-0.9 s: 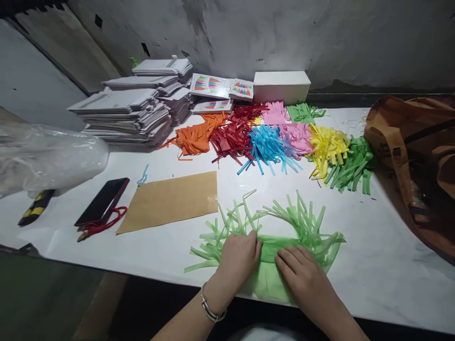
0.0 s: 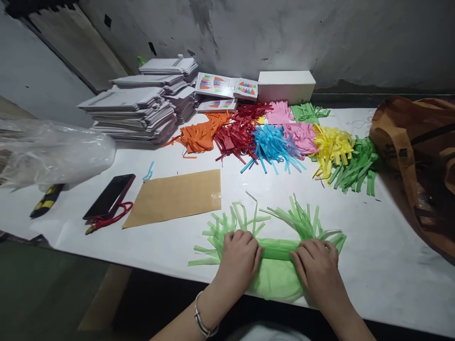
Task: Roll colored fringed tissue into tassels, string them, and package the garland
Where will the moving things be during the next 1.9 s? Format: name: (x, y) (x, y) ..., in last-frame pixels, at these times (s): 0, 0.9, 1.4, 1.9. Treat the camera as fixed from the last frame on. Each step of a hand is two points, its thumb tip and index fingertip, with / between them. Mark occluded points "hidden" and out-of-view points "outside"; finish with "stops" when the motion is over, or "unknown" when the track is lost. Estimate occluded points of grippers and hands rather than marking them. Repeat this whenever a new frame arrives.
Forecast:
left hand: (259, 247)/(257, 253) (265, 254)/(266, 258) (258, 246)/(258, 250) (265, 252)/(267, 256)
right hand: (296, 250)/(296, 259) (284, 256)/(280, 262) (298, 244)/(299, 252) (278, 250)/(277, 257)

